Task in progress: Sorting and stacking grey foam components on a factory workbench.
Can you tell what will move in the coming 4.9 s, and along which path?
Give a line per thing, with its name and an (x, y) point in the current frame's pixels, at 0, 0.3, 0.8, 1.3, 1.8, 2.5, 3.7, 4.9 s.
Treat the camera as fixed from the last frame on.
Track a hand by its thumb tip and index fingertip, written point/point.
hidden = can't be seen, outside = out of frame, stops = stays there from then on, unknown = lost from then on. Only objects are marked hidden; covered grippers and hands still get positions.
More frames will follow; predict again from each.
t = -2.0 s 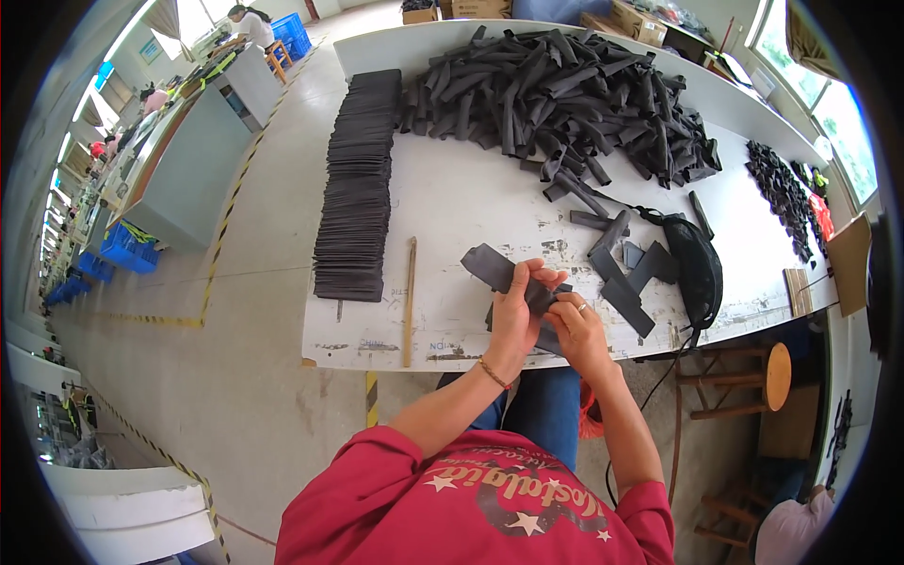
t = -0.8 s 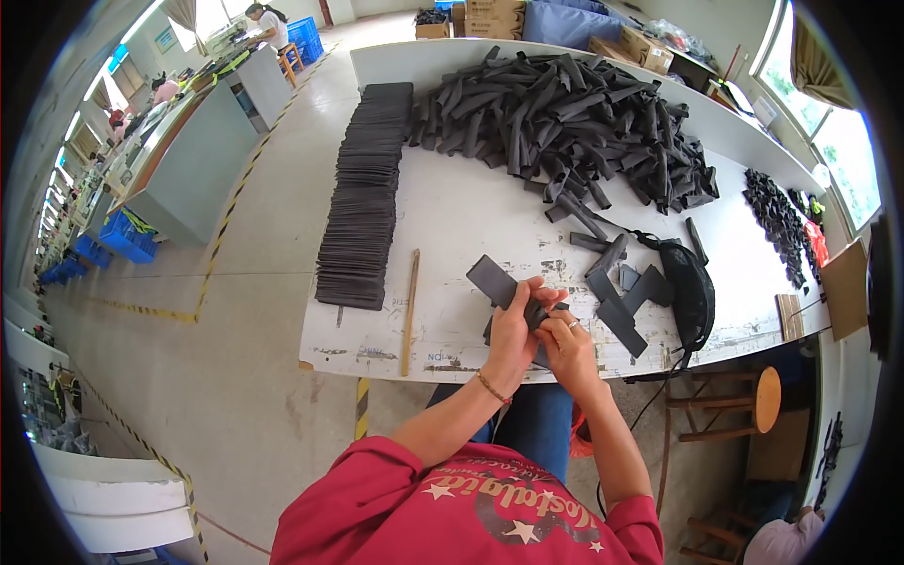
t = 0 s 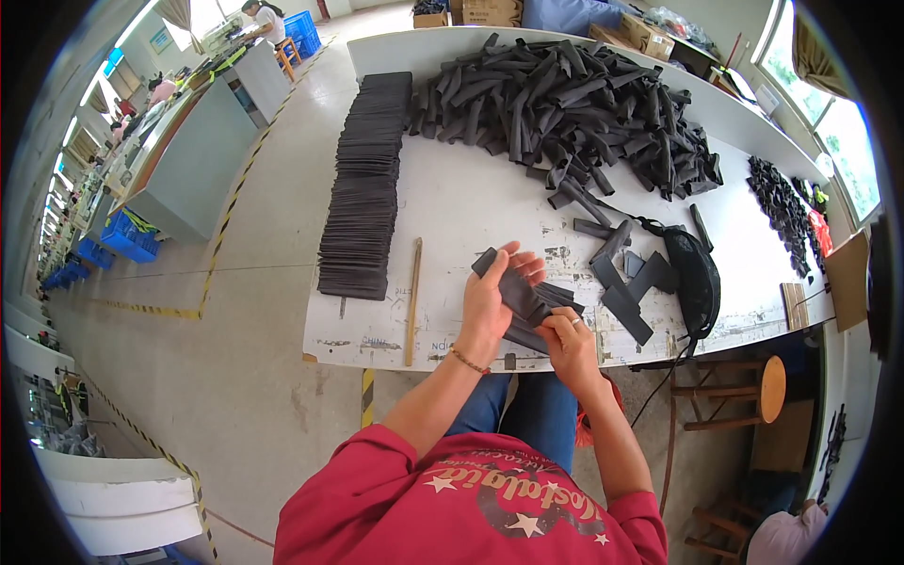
dark grey fabric sleeve: (520, 295) (518, 292) (526, 283) (522, 287) (532, 278) (544, 290) (539, 304) (537, 324)
left hand: (499, 247)/(518, 246) (494, 240)/(515, 241) (491, 257)/(493, 257) (485, 258)/(486, 263) (489, 260)/(496, 254) (503, 264)/(508, 261) (514, 283)/(520, 283) (504, 290)/(493, 275)
right hand: (540, 330)/(545, 324) (539, 330)/(544, 324) (552, 324)/(557, 320) (546, 331)/(551, 325) (577, 296)/(577, 294) (572, 310)/(574, 300) (570, 321)/(574, 331) (592, 320)/(602, 313)

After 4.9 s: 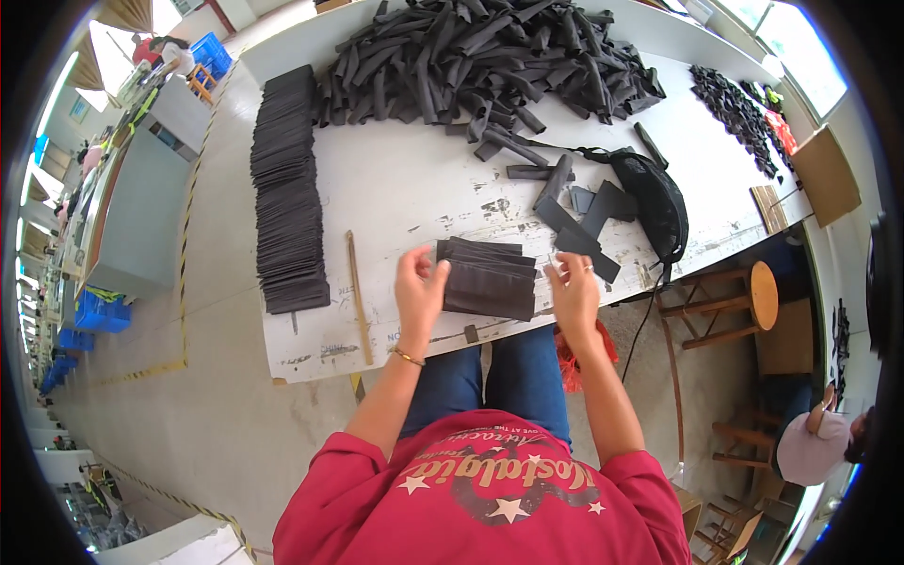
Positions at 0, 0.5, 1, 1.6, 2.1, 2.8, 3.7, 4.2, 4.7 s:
dark grey fabric sleeve: (558, 178) (558, 178) (548, 161) (458, 211) (469, 223) (458, 231) (444, 234) (438, 244) (475, 263)
flat grey insert strip: (590, 254) (572, 256) (607, 243) (528, 281) (520, 263) (525, 266) hidden hidden (413, 243)
left hand: (448, 262)/(434, 248) (513, 152)/(512, 153) (549, 168)/(546, 162) (465, 216)/(466, 210) (472, 226)/(479, 222) (493, 238)/(487, 223) (471, 235)/(491, 232) (469, 243)/(490, 236) (443, 233)/(463, 229)
right hand: (553, 271)/(562, 261) (586, 282)/(588, 267) (600, 267)/(618, 257) (522, 302)/(533, 266) (534, 279)/(532, 262) (522, 280)/(525, 248) (497, 287)/(502, 278) (494, 288)/(497, 279) (495, 293)/(500, 288)

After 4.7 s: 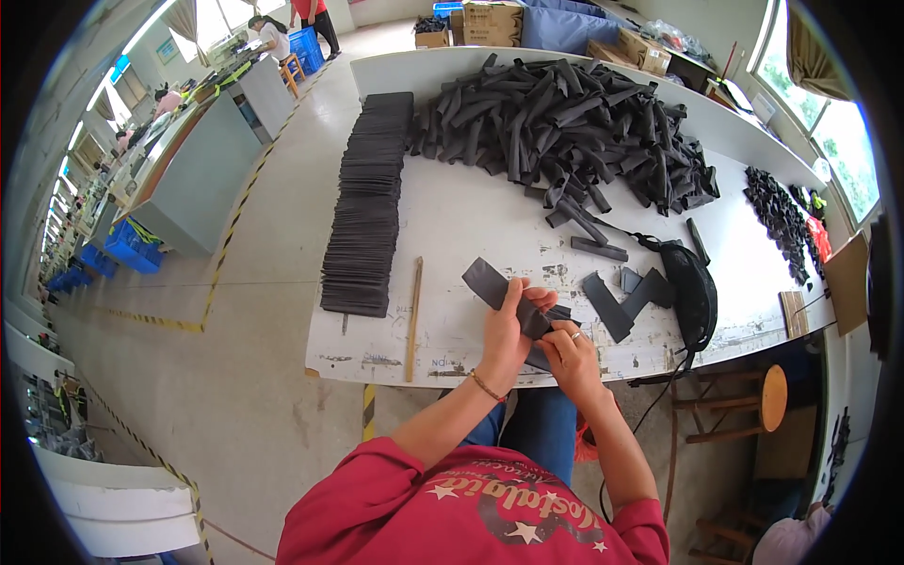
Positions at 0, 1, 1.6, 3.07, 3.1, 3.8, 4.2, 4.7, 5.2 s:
dark grey fabric sleeve: (528, 314) (534, 317) (527, 314) (526, 325) (525, 327) (535, 344) stops
dark grey fabric sleeve: (583, 223) (583, 223) (583, 223) (583, 223) (583, 223) (583, 223) (579, 229) (535, 262) (528, 282)
flat grey insert strip: (607, 307) (607, 307) (607, 307) (607, 307) (607, 307) (604, 298) (599, 309) (598, 314) (575, 330)
left hand: (511, 280)/(527, 281) (517, 290)/(533, 295) (504, 279)/(521, 284) (499, 281)/(513, 280) (500, 281)/(513, 280) (567, 232)/(564, 236) (574, 229)/(571, 233) (533, 261)/(535, 263) (530, 277)/(535, 279)
right hand: (541, 343)/(547, 338) (532, 332)/(538, 329) (581, 325)/(577, 328) (563, 330)/(553, 329) (564, 330)/(554, 329) (612, 313)/(620, 308) (595, 334)/(597, 331) (590, 336)/(608, 328) (580, 349)/(585, 331)

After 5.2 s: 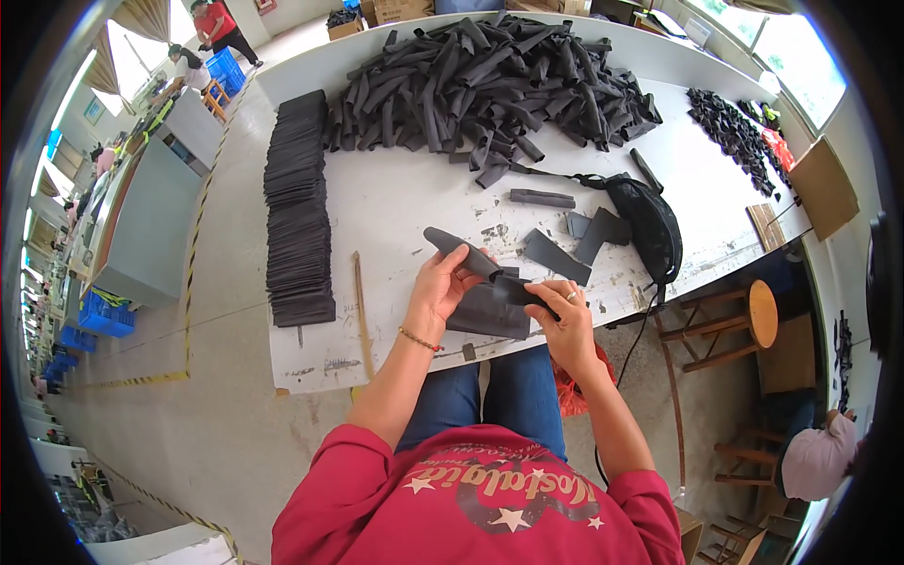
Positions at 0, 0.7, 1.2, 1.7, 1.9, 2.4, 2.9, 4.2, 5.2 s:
dark grey fabric sleeve: (462, 251) (450, 255) (450, 261) (455, 268) (468, 273) (480, 281) (453, 270) (457, 271) (479, 280)
flat grey insert strip: (520, 291) (508, 291) (474, 278) (442, 265) (430, 260) (434, 263) (392, 255) hidden hidden
left hand: (463, 245)/(471, 246) (487, 254)/(492, 245) (476, 257)/(497, 254) (465, 253)/(487, 247) (469, 257)/(490, 251) (466, 257)/(488, 250) (422, 242)/(447, 230) (415, 258)/(425, 259) (471, 283)/(473, 293)
right hand: (531, 309)/(533, 289) (503, 303)/(514, 270) (506, 315)/(512, 296) (505, 304)/(511, 296) (503, 303)/(508, 295) (499, 301)/(501, 292) (525, 275)/(520, 272) (500, 291)/(504, 286) (504, 297)/(499, 295)

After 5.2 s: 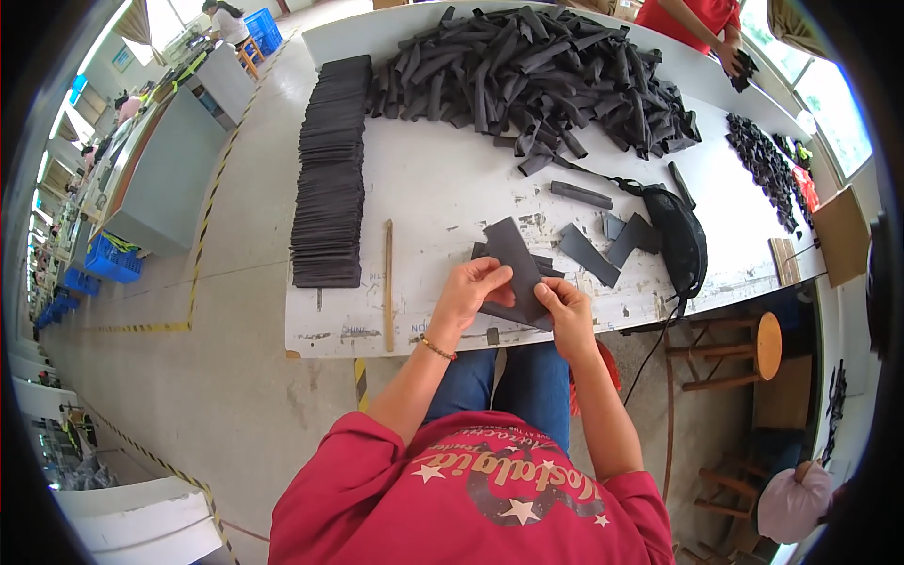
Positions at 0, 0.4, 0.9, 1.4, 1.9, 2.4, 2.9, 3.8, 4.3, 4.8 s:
dark grey fabric sleeve: (517, 266) (513, 270) (516, 280) (522, 302) (522, 302) (522, 302) (522, 302) (522, 302) hidden hidden
dark grey fabric sleeve: (581, 195) (581, 195) (581, 195) (581, 195) (566, 216) (536, 207) (506, 222) (525, 236) (501, 231) (499, 236)
flat grey insert strip: (588, 256) (588, 256) (588, 256) (578, 253) (585, 254) (584, 265) (564, 280) (583, 273) (554, 280) (547, 280)
left hand: (508, 267)/(509, 278) (492, 256)/(501, 264) (486, 261)/(487, 252) (566, 172)/(571, 171) (561, 205)/(564, 200) (532, 202)/(527, 195) (514, 217)/(514, 218) (533, 232)/(521, 218) (535, 234)/(546, 231) (529, 240)/(545, 242)
right hand: (539, 286)/(532, 283) (536, 286)/(530, 282) (543, 290)/(545, 284) (582, 276)/(591, 265) (598, 279)/(595, 272) (577, 292)/(595, 283) (569, 300)/(575, 278) (585, 289)/(584, 269) (556, 303)/(568, 285) (543, 304)/(552, 286)

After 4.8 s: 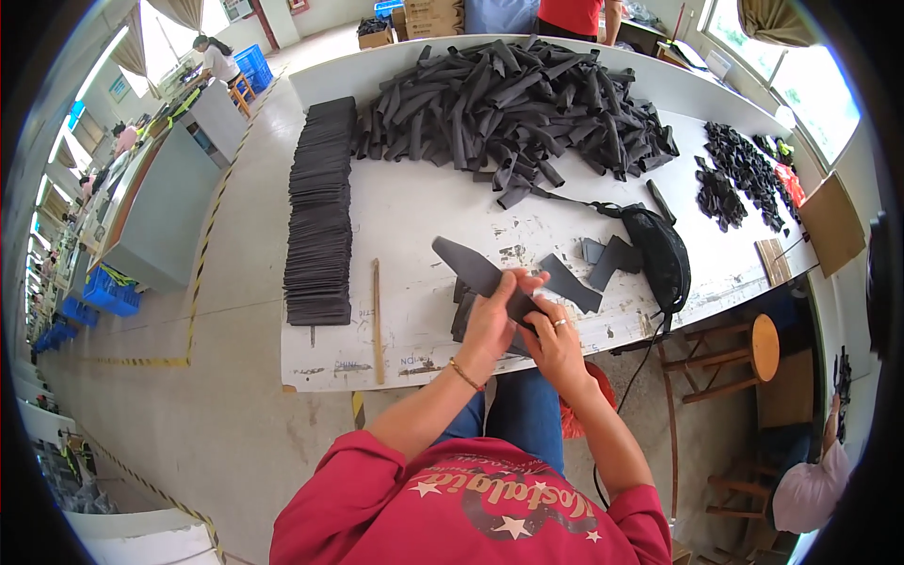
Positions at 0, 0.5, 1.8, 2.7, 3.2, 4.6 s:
dark grey fabric sleeve: (477, 270) (476, 280) (500, 293) (490, 310) (499, 325) (502, 307)
flat grey insert strip: (525, 308) hidden (446, 271) hidden hidden hidden
bunch of dark grey fabric sleeves: hidden hidden hidden hidden (637, 145) (609, 157)
left hand: (505, 271)/(522, 272) (500, 274)/(516, 272) (478, 264)/(501, 257) (454, 271)/(463, 270) (440, 257)/(438, 247) (452, 226)/(418, 203)
right hand: (524, 331)/(531, 313) (527, 331)/(531, 312) (518, 300)/(520, 304) (525, 315)/(526, 314) (528, 334)/(534, 323) (599, 135)/(596, 140)

